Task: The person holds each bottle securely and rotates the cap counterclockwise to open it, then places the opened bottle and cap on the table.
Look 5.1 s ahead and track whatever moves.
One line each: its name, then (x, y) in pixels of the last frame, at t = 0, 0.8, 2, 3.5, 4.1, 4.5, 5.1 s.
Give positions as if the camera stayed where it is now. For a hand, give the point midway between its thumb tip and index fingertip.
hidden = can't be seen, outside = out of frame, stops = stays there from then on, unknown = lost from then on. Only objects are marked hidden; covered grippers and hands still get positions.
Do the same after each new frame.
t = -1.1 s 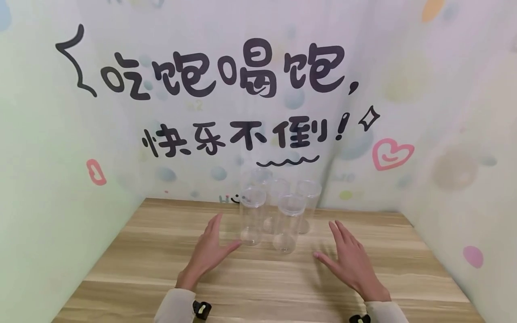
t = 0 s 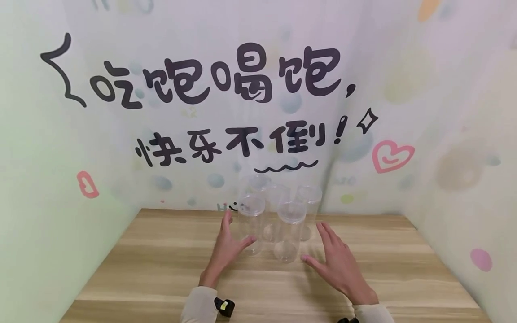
clear plastic bottle: (252, 224) (251, 225) (251, 241) (268, 255) (266, 256) stops
clear round screw cap: (252, 204) (251, 204) (263, 221) (293, 243) (291, 246) (287, 250) (289, 250)
left hand: (241, 222) (244, 221) (257, 235) (279, 252) (275, 253) stops
right hand: (310, 238) (307, 235) (306, 226) (286, 240) (284, 243) (282, 251) (285, 255)

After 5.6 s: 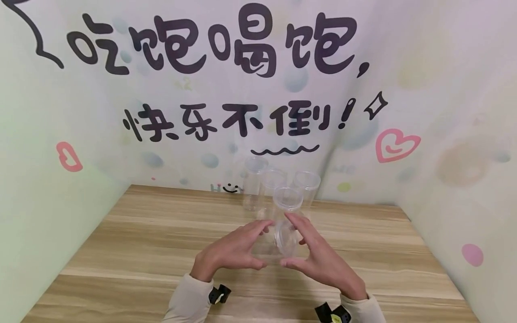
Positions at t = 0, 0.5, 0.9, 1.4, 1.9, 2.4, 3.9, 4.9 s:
right hand: (282, 237) (289, 227) (284, 229) (283, 233) (283, 234) (283, 236) (290, 228) (283, 231)

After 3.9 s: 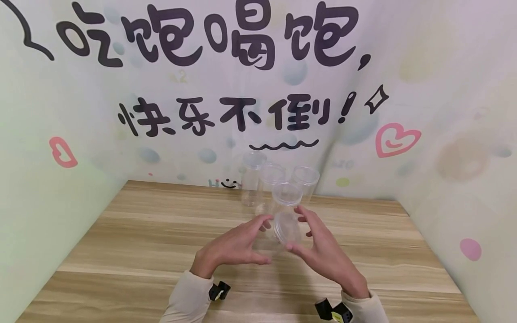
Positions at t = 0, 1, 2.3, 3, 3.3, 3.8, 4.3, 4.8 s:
clear plastic bottle: (260, 240) (261, 242) (260, 244) (260, 243) (256, 241) (248, 233) (240, 229) (233, 223)
clear round screw cap: (287, 229) (288, 232) (289, 238) (289, 237) (292, 233) (299, 229) (303, 227) (308, 225)
left hand: (272, 238) (275, 239) (273, 243) (271, 241) (269, 236) (257, 227) (250, 221) (240, 212)
right hand: (289, 225) (282, 228) (283, 239) (286, 238) (289, 235) (297, 229) (300, 226) (304, 224)

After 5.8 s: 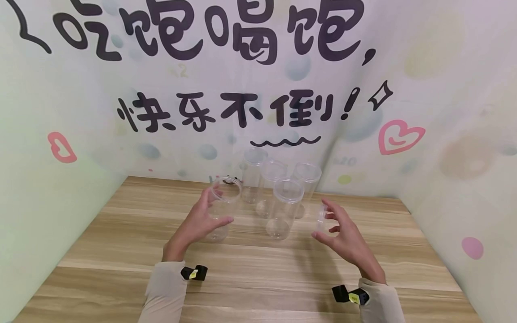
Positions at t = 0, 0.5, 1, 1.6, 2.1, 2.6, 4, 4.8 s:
clear round screw cap: (321, 220) (322, 220) (324, 221) (323, 223) (324, 224) (323, 225) (319, 233) (320, 233)
left hand: (226, 201) (222, 198) (220, 198) (207, 192) (218, 183) (268, 205) (280, 205) (276, 205)
right hand: (316, 217) (317, 219) (318, 220) (318, 220) (318, 220) (318, 222) (315, 230) (314, 230)

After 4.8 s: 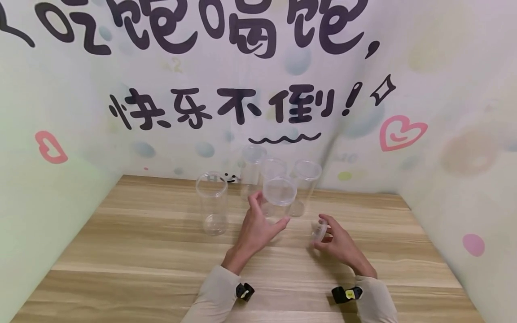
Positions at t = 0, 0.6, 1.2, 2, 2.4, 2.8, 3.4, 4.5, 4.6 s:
clear plastic bottle: (275, 209) (270, 213) (269, 212) (269, 212) (269, 213) (270, 213) (272, 216) (275, 221) (275, 221)
clear round screw cap: (279, 190) (275, 195) (273, 193) (275, 194) (276, 195) (277, 195) (282, 198) (290, 205) (290, 205)
left hand: (276, 205) (270, 206) (270, 206) (270, 206) (271, 206) (272, 206) (275, 208) (280, 214) (279, 214)
right hand: (314, 229) (316, 232) (317, 235) (321, 240) (320, 241) (321, 239) (315, 217) (285, 201) (284, 202)

